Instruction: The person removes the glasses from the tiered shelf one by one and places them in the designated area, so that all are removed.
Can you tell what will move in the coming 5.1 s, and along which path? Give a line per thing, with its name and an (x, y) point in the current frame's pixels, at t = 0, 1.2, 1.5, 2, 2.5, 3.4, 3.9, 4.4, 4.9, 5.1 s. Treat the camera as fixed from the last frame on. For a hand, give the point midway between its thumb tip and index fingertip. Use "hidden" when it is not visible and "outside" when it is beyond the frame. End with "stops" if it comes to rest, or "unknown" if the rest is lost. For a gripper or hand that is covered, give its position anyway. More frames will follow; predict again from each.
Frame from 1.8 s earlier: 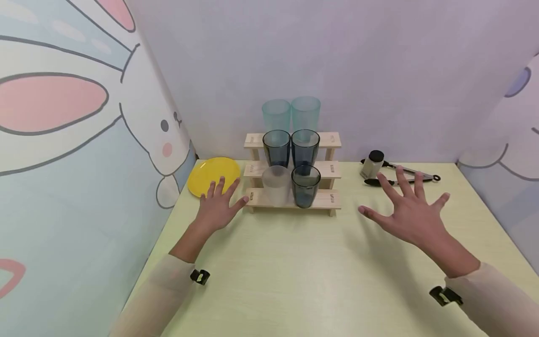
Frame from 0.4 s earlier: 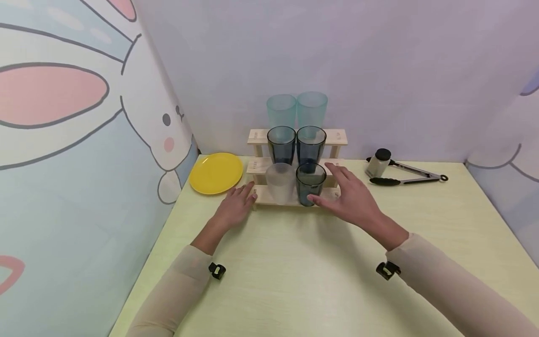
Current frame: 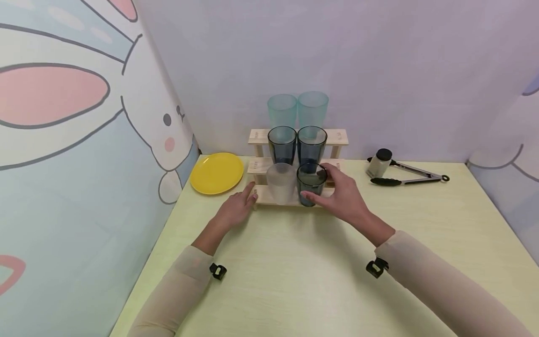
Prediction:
short dark tinted glass: (311, 184) (311, 185) (315, 185) (337, 187) (367, 186) (377, 191) stops
right hand: (313, 180) (309, 180) (313, 179) (337, 181) (367, 179) (380, 183) (381, 184) (380, 184) (381, 171) (374, 169)

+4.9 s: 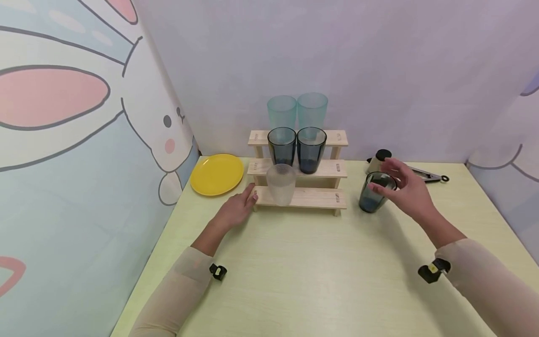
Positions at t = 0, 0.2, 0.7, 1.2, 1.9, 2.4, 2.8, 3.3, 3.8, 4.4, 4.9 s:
frosted clear glass: (281, 184) (281, 184) (281, 184) (281, 184) (282, 184) (282, 184) (282, 185) (291, 185) (310, 179) (338, 170) (362, 163)
right hand: (381, 172) (373, 169) (336, 175) (306, 179) (284, 182) (279, 179) (279, 180) (288, 177) (310, 172) (340, 161) (364, 153)

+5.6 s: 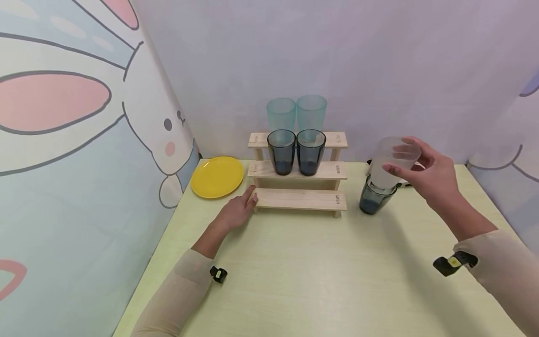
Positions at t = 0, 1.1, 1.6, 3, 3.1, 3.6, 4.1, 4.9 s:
frosted clear glass: (392, 163) (421, 169) (415, 183) (406, 196) stops
right hand: (399, 152) (424, 159) (418, 176) (409, 192) (410, 191) (411, 167) (373, 148) (318, 144)

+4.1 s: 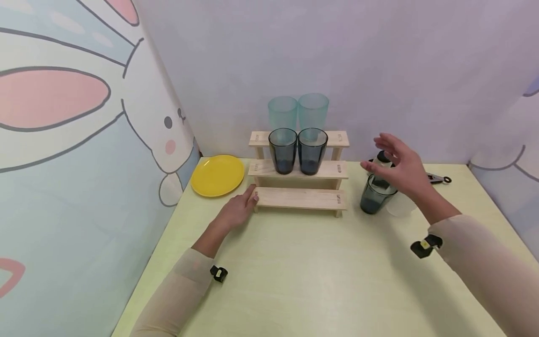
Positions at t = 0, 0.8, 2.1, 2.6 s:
dark blue tinted glass: (312, 151) (312, 151) (312, 151) (323, 148)
right hand: (375, 147) (320, 144) (311, 137) (321, 135)

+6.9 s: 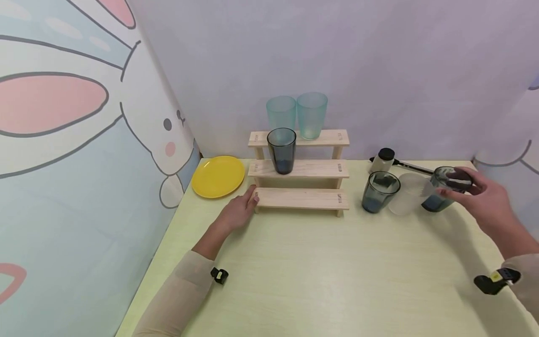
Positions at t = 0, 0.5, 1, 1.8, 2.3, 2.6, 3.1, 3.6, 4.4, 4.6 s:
right hand: (448, 181) (447, 187) (447, 188) (452, 177) (434, 152) (397, 141) (337, 138) (297, 143) (280, 141) (279, 140)

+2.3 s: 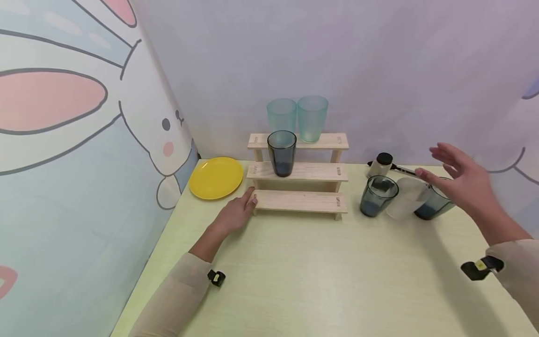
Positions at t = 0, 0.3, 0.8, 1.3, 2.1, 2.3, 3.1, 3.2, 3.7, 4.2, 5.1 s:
dark blue tinted glass: (282, 154) (282, 154) (282, 154) (282, 154) (282, 153) (283, 153) (286, 156) (289, 157) (303, 165) (329, 178) (362, 200)
right hand: (433, 157) (397, 145) (338, 141) (298, 145) (281, 143) (280, 142) (284, 145) (285, 146) (301, 156) (328, 170) (363, 196)

